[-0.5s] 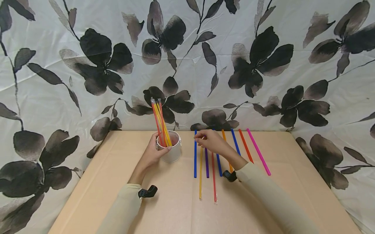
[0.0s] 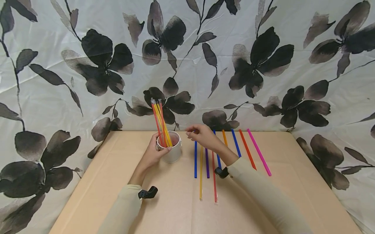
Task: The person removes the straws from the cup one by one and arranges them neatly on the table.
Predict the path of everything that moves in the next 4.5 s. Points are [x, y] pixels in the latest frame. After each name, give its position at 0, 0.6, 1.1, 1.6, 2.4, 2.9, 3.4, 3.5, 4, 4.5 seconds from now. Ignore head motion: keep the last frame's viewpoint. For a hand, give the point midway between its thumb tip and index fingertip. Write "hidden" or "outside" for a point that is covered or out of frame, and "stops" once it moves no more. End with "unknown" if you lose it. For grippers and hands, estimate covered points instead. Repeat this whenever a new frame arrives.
thin red wrapped straw: [158, 125] [158, 125] [158, 125] [158, 126] [162, 124] [166, 122] [170, 117] [171, 116] [178, 114] [187, 117]
right hand: [185, 133] [173, 132] [166, 130] [159, 133] [160, 132] [165, 127] [168, 122] [169, 122] [174, 115] [184, 115]

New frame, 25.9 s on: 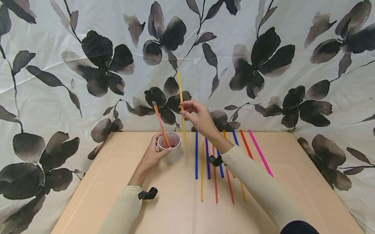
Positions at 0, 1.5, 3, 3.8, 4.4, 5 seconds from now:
thin yellow wrapped straw: [182, 108] [230, 142] [251, 169] [249, 176] stops
right hand: [180, 109] [228, 135] [247, 161] [247, 170] stops

